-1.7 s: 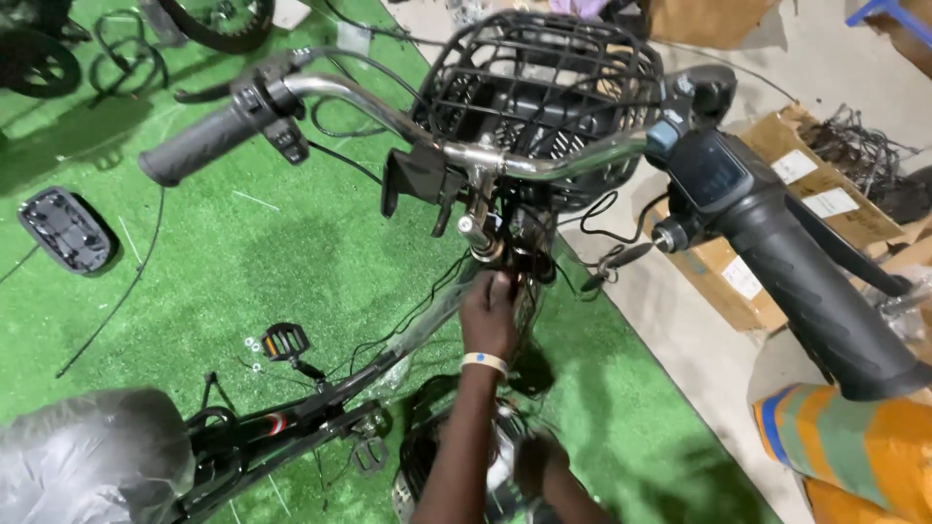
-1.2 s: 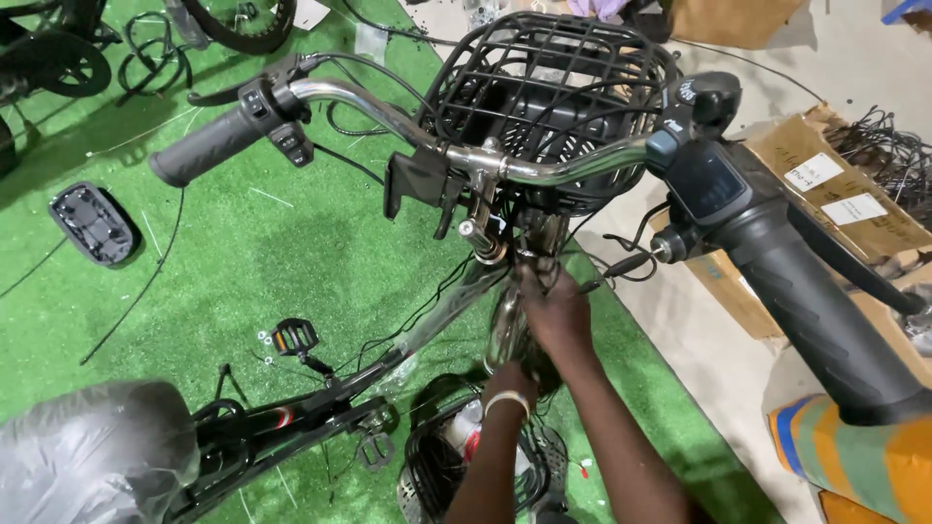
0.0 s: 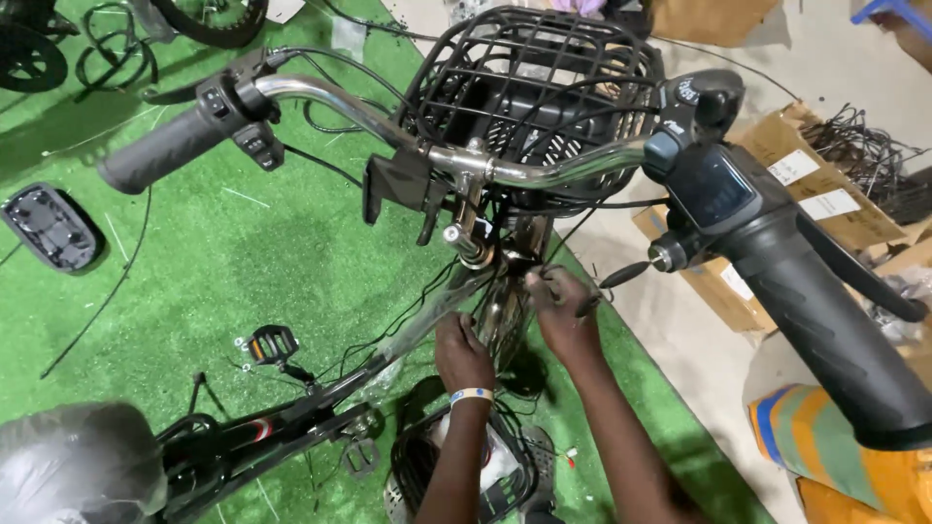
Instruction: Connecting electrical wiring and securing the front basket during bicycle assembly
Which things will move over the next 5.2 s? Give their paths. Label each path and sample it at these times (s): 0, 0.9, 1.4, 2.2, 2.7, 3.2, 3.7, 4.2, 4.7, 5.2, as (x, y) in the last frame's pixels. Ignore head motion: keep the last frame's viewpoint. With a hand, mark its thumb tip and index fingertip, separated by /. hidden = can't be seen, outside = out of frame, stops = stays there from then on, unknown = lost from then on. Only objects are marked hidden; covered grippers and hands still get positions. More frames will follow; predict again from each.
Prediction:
bundle of thin black cables: (517, 291) (527, 295) (519, 362) (580, 353) (580, 317) (571, 306) (517, 232) (506, 231) (509, 233) (516, 222)
left hand: (463, 316)/(469, 323) (500, 297)/(529, 269) (447, 321)/(479, 346) (544, 430)/(536, 422) (433, 235)/(415, 211) (515, 402)/(505, 354) (509, 248)/(481, 232) (512, 239)/(477, 216) (523, 258)/(491, 223) (520, 229)/(508, 242)
right hand: (523, 276)/(528, 276) (626, 305)/(608, 326) (531, 378)/(524, 395) (678, 318)/(660, 305) (731, 311)/(708, 302) (651, 283)/(657, 272) (529, 214)/(532, 210) (518, 209)/(514, 217) (514, 249)/(507, 230) (519, 230)/(519, 214)

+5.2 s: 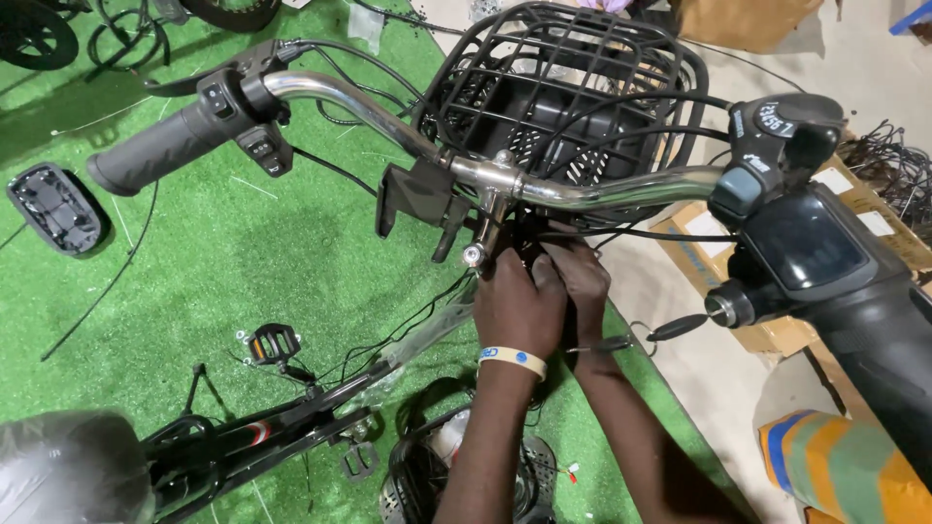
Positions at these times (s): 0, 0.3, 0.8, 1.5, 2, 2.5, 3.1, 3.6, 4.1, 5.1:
bundle of thin black cables: (536, 250) (536, 249) (549, 301) (512, 348) (508, 396) (509, 331) (476, 339) (504, 345) (484, 318) (464, 321)
left hand: (541, 262)/(527, 272) (529, 263)/(530, 277) (538, 309)/(501, 280) (482, 378)/(496, 406) (500, 427)/(496, 427) (504, 326)/(532, 341) (424, 361)/(436, 373) (470, 363)/(472, 354) (455, 299)/(458, 285) (461, 275)/(470, 287)
right hand: (538, 258)/(538, 241) (530, 244)/(543, 231) (537, 335)/(537, 316) (510, 347)/(503, 339) (513, 368)/(498, 370) outside/(515, 520) (517, 348)/(508, 367) (569, 346)/(563, 340) (499, 321)/(495, 341) (477, 317)/(485, 298)

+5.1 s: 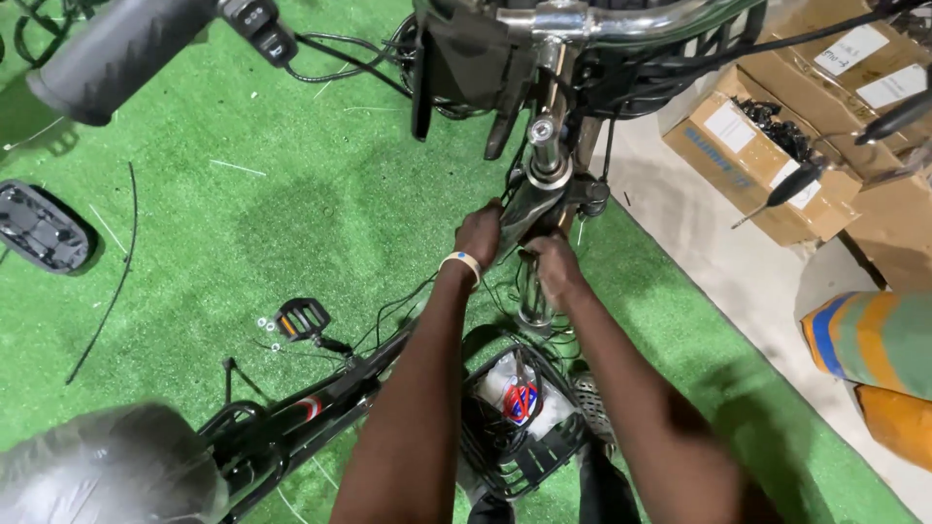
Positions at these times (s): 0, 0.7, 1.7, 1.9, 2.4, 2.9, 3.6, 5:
bundle of thin black cables: (513, 255) (532, 278) (522, 276) (536, 261) (524, 251) (602, 281) (542, 334) (474, 271)
left hand: (504, 203)/(512, 217) (502, 267)/(473, 247) (430, 301)/(423, 280) (456, 256)/(439, 236) (477, 255)/(472, 244) (408, 307)/(407, 299) (477, 362)/(485, 404) (466, 390)/(447, 378)
right hand: (526, 249)/(528, 228) (509, 256)/(507, 240) (503, 272)/(522, 261) (520, 263)/(520, 257) (522, 257)/(521, 257) (565, 274)/(574, 293) (527, 333)/(517, 327) (454, 336)/(451, 322)

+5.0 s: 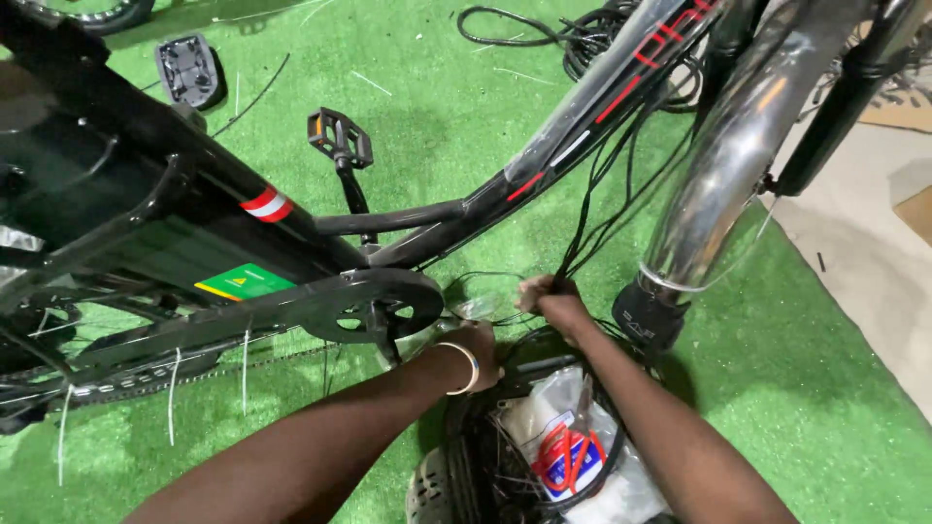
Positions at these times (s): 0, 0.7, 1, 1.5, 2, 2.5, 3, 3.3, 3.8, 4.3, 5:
black wire basket with red scissors and parts: (550, 444) (550, 444) (550, 444) (550, 444) (550, 444) (550, 444) (550, 444) (568, 460) (553, 471) outside hidden
bundle of thin black cables: (571, 262) (606, 249) (570, 218) (567, 215) (603, 216) (597, 244) (560, 259) stops
left hand: (504, 370)/(483, 345) (493, 283)/(485, 259) (586, 225)/(568, 226) (559, 221)/(548, 270) (553, 286)/(553, 274) (507, 355)/(485, 355) (508, 389)/(488, 377) (582, 331)/(559, 342) (465, 435)/(444, 446) outside unknown
right hand: (517, 305)/(520, 287) (646, 169)/(625, 185) (504, 307)/(497, 317) (527, 286)/(538, 260) (603, 218)/(581, 237) (558, 255)/(545, 260) (565, 331)/(569, 323) (617, 396)/(624, 380) (668, 453)/(663, 484) outside unknown

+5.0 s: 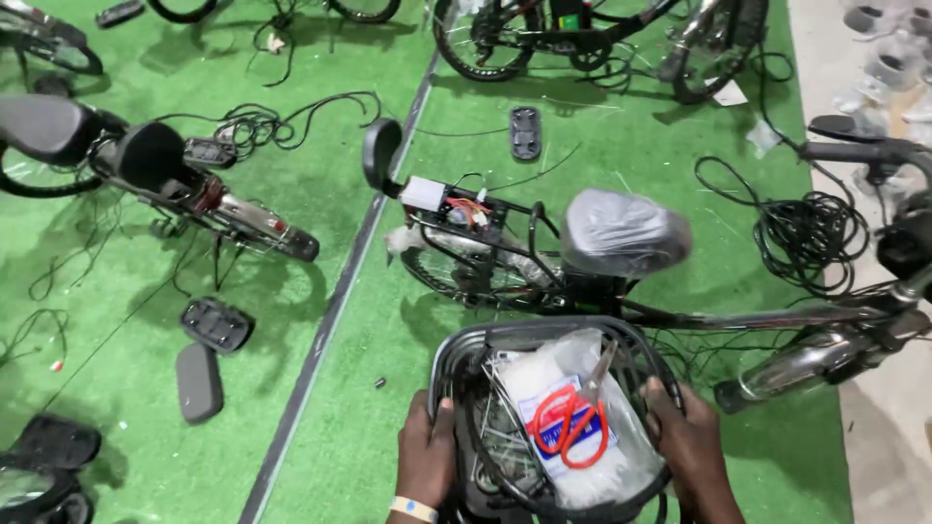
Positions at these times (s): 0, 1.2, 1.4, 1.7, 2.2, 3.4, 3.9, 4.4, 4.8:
black wire basket with red scissors and parts: (553, 422) outside outside outside outside (766, 32) (684, 189) (665, 243) (676, 274)
left hand: (446, 403)/(447, 410) (199, 30)/(202, 43) outside outside outside (799, 46)/(793, 52) (708, 200)/(714, 202) (695, 271)/(707, 276) (706, 295)/(711, 299)
right hand: (652, 382)/(644, 397) (324, 17)/(321, 31) outside/(353, 4) outside outside (702, 118)/(695, 110) (647, 215)/(645, 221) (649, 252)/(634, 255) (649, 280)/(640, 280)

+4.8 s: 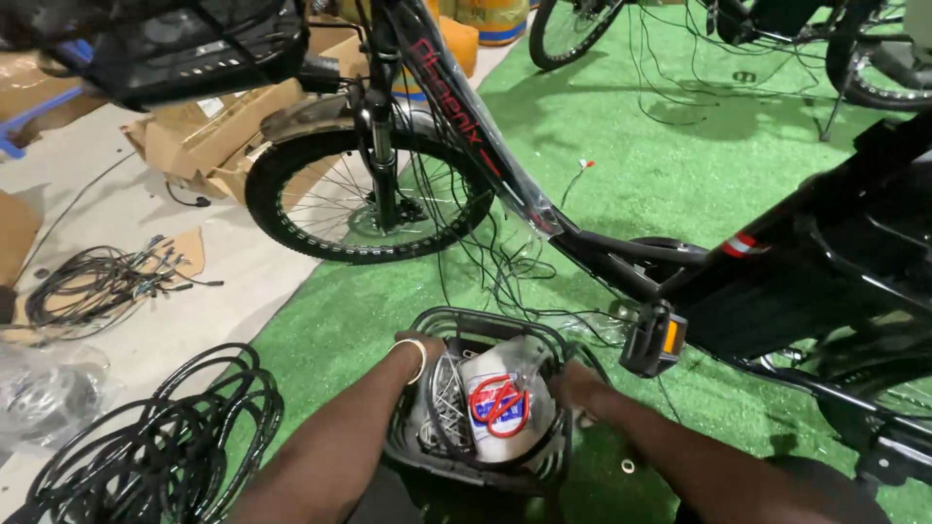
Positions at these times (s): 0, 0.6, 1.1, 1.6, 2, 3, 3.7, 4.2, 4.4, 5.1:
black wire basket with red scissors and parts: (484, 400) (486, 379) stops
bundle of thin black cables: (495, 262) (495, 262) (495, 262) (495, 262) (495, 262) (495, 262) (455, 253) (497, 229) (492, 236) (449, 227)
bicycle front wheel and fork with chrome fender: (371, 182) (371, 182) (377, 182) (398, 173) (419, 174) (418, 162) stops
left hand: (446, 344)/(429, 352) (429, 214)/(380, 196) (406, 128)/(360, 137) (391, 128)/(368, 119) (375, 120)/(375, 104) (388, 125)/(379, 125) (416, 148)/(433, 161) (518, 203)/(509, 201) (445, 146)/(449, 163) (478, 203)/(477, 199)
right hand: (549, 395)/(565, 403) (481, 205)/(493, 173) (496, 189)/(520, 175) (498, 179)/(520, 170) (499, 172)/(526, 165) (498, 174)/(532, 163) (499, 285)/(499, 306) (496, 255)/(499, 268) (543, 277)/(544, 270) (457, 250)/(456, 211)

